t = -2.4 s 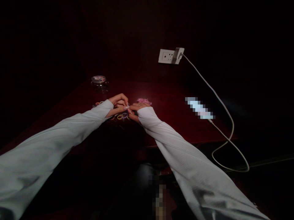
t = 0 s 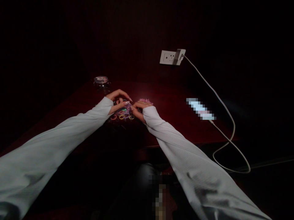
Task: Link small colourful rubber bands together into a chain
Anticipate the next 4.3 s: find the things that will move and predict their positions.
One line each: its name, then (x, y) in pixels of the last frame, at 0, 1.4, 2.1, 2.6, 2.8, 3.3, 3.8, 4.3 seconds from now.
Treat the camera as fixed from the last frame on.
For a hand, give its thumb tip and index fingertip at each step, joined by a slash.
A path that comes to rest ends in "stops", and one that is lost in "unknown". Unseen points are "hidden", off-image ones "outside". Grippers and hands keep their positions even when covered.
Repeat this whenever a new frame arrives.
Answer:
pile of multicoloured rubber bands: (122, 112) (122, 112) (122, 112) (116, 110) stops
left hand: (131, 102)/(128, 100) (109, 86)/(109, 91) (113, 106)/(112, 101) (119, 116)/(122, 102) (119, 116)/(121, 106) (118, 106)/(120, 103) (121, 100)/(121, 100) (119, 97)/(121, 99)
right hand: (128, 107)/(131, 112) (150, 97)/(149, 101) (127, 107)/(129, 112) (133, 102)/(133, 111) (132, 104)/(132, 114) (130, 105)/(129, 116) stops

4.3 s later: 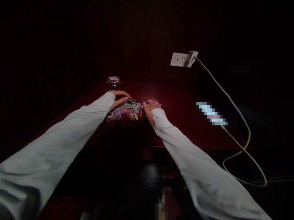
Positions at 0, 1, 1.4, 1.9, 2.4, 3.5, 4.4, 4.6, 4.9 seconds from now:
pile of multicoloured rubber bands: (125, 111) (133, 110) (132, 109) (127, 110) (122, 110) stops
left hand: (129, 97)/(131, 99) (137, 116)/(140, 101) (135, 112)/(137, 107) (133, 103)/(132, 101) (127, 101)/(129, 99) unknown
right hand: (141, 104)/(139, 116) (145, 101)/(142, 109) (146, 100)/(141, 110) (146, 100)/(140, 111) (145, 100)/(140, 112) (145, 102)/(140, 113) (142, 103)/(137, 113) stops

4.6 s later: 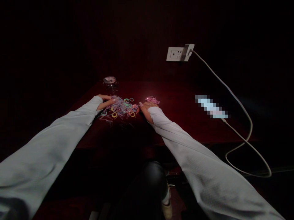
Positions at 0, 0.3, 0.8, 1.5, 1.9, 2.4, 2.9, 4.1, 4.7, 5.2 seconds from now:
small pink rubber band: hidden hidden hidden hidden hidden hidden hidden (131, 107) (132, 108) (154, 97)
left hand: (117, 100)/(118, 103) (116, 99)/(116, 102) (117, 117)/(123, 97) (117, 98)/(116, 97) (117, 101)/(121, 98) (113, 111)/(115, 106) (115, 115)/(117, 109) (131, 105)/(130, 107) (131, 106)/(130, 108) (125, 103)/(125, 101)
right hand: (139, 103)/(134, 112) (139, 103)/(134, 112) (139, 104)/(134, 113) (137, 104)/(134, 113) (138, 104)/(133, 112) (138, 104)/(134, 112) (139, 104)/(133, 112) (130, 108)/(131, 108) (132, 107)/(132, 109) (153, 98)/(153, 100)

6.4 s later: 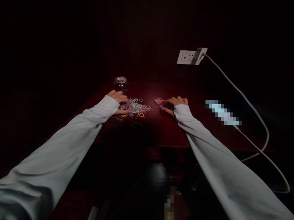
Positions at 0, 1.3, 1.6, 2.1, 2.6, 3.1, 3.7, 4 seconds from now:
left hand: (131, 111)/(126, 108) (130, 105)/(131, 104) (129, 110)/(131, 106) (132, 113)/(129, 108) (131, 103)/(129, 104) (134, 105)/(132, 106) stops
right hand: (161, 107)/(162, 103) (136, 110)/(135, 112) (138, 109)/(136, 113) (136, 110)/(136, 114) (135, 111)/(136, 113) (135, 106)/(136, 106) (133, 103)/(134, 107) (132, 104)/(133, 107)

